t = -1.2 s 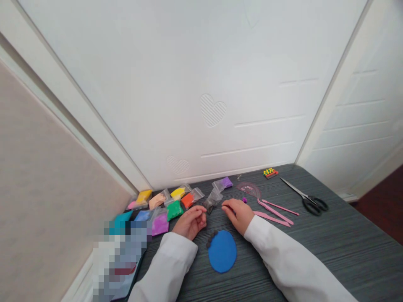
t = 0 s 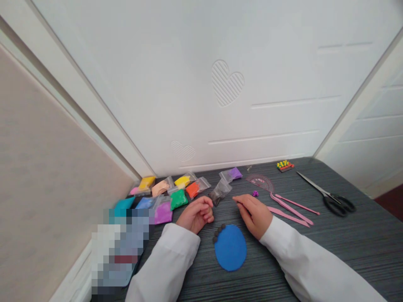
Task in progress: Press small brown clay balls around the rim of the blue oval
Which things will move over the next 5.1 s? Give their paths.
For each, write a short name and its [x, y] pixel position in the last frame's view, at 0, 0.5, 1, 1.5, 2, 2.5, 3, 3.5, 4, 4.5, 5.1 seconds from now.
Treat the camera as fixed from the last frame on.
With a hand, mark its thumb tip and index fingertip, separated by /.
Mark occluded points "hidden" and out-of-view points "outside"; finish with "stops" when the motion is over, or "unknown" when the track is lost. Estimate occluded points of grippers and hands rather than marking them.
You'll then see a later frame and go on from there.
right hand: [241, 208]/[233, 202] [237, 209]/[235, 206] [239, 208]/[233, 203] [235, 211]/[237, 209] [238, 208]/[235, 205] [234, 214]/[240, 214] [236, 212]/[237, 209] [240, 209]/[234, 204] [238, 209]/[235, 205] [238, 210]/[236, 207] [241, 208]/[235, 203]

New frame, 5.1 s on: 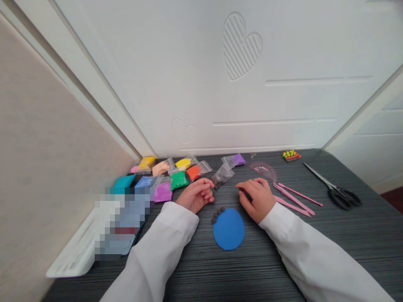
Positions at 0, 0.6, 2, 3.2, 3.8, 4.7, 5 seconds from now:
right hand: [242, 193]/[236, 188] [237, 194]/[243, 198] [238, 191]/[238, 190] [237, 205]/[235, 204] [239, 206]/[239, 203] [240, 205]/[242, 204] [241, 204]/[242, 201]

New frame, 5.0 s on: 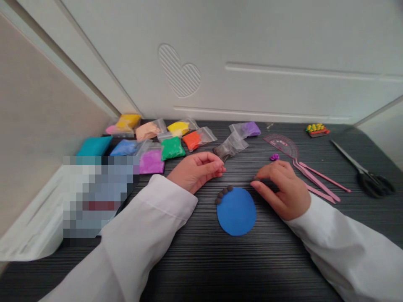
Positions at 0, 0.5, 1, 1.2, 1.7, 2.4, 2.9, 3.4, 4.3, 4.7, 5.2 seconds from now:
small brown clay ball: hidden hidden hidden [256, 178] [260, 183] [267, 191] [265, 190] [267, 195] [270, 193] [269, 196] [264, 193]
left hand: [222, 162]/[220, 165] [223, 167]/[226, 161] [221, 163]/[222, 165] [215, 154]/[217, 164] [218, 157]/[219, 164] stops
right hand: [255, 184]/[257, 181] [262, 181]/[254, 169] [255, 183]/[257, 178] [261, 184]/[256, 177] [269, 205]/[260, 184] [274, 213]/[265, 190] [274, 212]/[264, 191] [280, 206]/[270, 195] [280, 204]/[270, 193] [279, 207]/[267, 195] [277, 211]/[264, 193]

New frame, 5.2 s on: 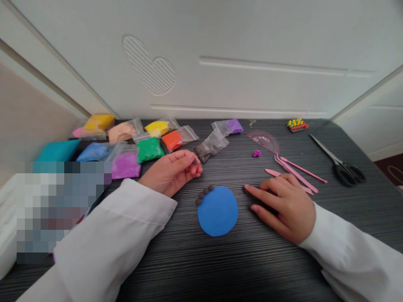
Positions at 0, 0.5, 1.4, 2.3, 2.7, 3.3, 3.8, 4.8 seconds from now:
small brown clay ball: [246, 190] [250, 190] [220, 182] [231, 172] [231, 173] [218, 186] stops
left hand: [195, 156]/[198, 163] [195, 157]/[197, 163] [196, 157]/[197, 163] [200, 161]/[201, 161] [201, 162]/[205, 158] [202, 168]/[204, 160] stops
right hand: [258, 208]/[246, 190] [259, 203]/[251, 189] [227, 186]/[220, 178] [233, 178]/[229, 169] [233, 179]/[229, 171] [226, 190]/[219, 185] [222, 193]/[218, 186] [221, 193]/[216, 187]

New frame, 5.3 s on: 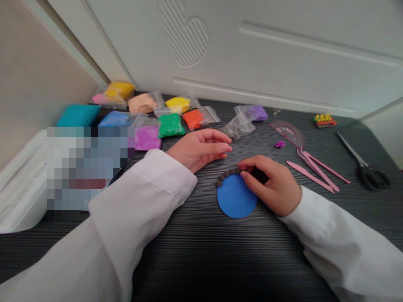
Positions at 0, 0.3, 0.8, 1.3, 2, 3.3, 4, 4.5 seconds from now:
right hand: [244, 176]/[238, 169] [245, 175]/[237, 172] [243, 176]/[237, 168] [242, 175]/[234, 168] [243, 174]/[236, 170] [231, 175]/[232, 169] [228, 180]/[229, 170] [223, 188]/[222, 178]

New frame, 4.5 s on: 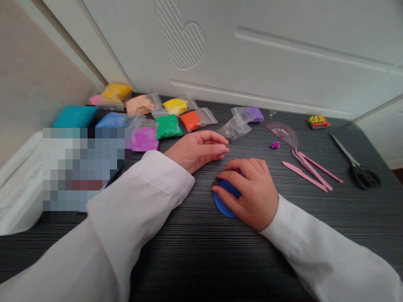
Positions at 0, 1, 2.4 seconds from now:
right hand: [219, 189]/[219, 178] [223, 188]/[213, 183] [248, 167]/[246, 152]

